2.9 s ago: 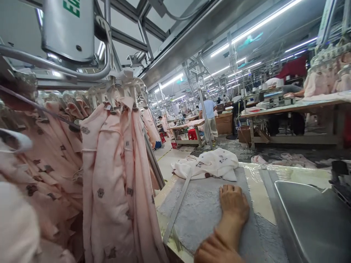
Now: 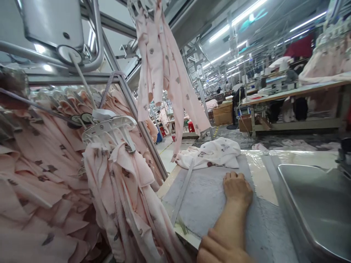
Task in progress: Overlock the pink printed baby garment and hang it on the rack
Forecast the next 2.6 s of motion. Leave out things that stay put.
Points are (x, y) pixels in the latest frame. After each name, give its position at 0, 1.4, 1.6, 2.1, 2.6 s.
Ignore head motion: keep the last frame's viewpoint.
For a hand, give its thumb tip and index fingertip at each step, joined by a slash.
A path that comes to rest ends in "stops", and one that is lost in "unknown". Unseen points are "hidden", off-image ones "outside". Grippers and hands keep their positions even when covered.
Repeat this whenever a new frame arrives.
right hand: (213, 176)/(213, 175) (221, 175)/(220, 175) (219, 175)/(219, 175) stops

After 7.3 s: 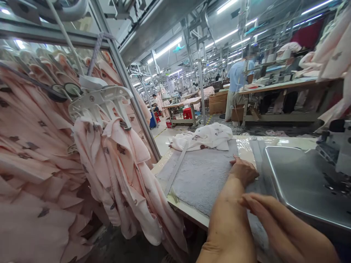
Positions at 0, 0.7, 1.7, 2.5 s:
right hand: (246, 201)/(241, 198) (233, 208)/(228, 205) (232, 208)/(219, 201) (225, 205)/(224, 204)

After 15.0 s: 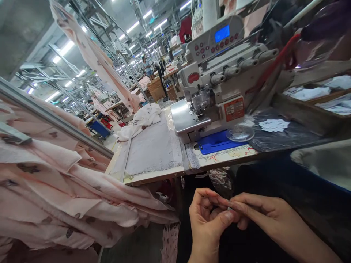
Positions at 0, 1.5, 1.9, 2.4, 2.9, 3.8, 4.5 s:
left hand: (235, 212)/(216, 199) (232, 213)/(214, 211) (234, 216)/(210, 211) (224, 208)/(210, 203) (234, 216)/(209, 206) (226, 220)/(214, 209) (224, 212)/(213, 209)
right hand: (228, 201)/(230, 216) (230, 207)/(224, 213) (225, 210)/(226, 222) (222, 213)/(227, 227) (226, 210)/(226, 222) (224, 218)/(229, 234) (227, 216)/(230, 232)

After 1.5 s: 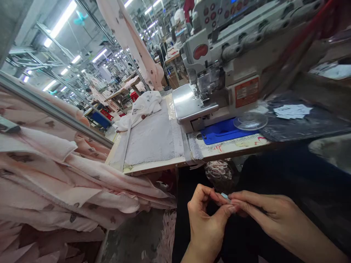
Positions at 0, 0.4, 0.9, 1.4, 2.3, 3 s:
left hand: (237, 206)/(217, 203) (241, 210)/(213, 203) (229, 201)/(212, 194) (240, 209)/(212, 198) (231, 213)/(217, 201) (229, 205)/(216, 201)
right hand: (235, 200)/(228, 205) (229, 203)/(230, 214) (226, 205)/(230, 219) (230, 202)/(229, 213) (228, 211)/(232, 226) (231, 209)/(233, 224)

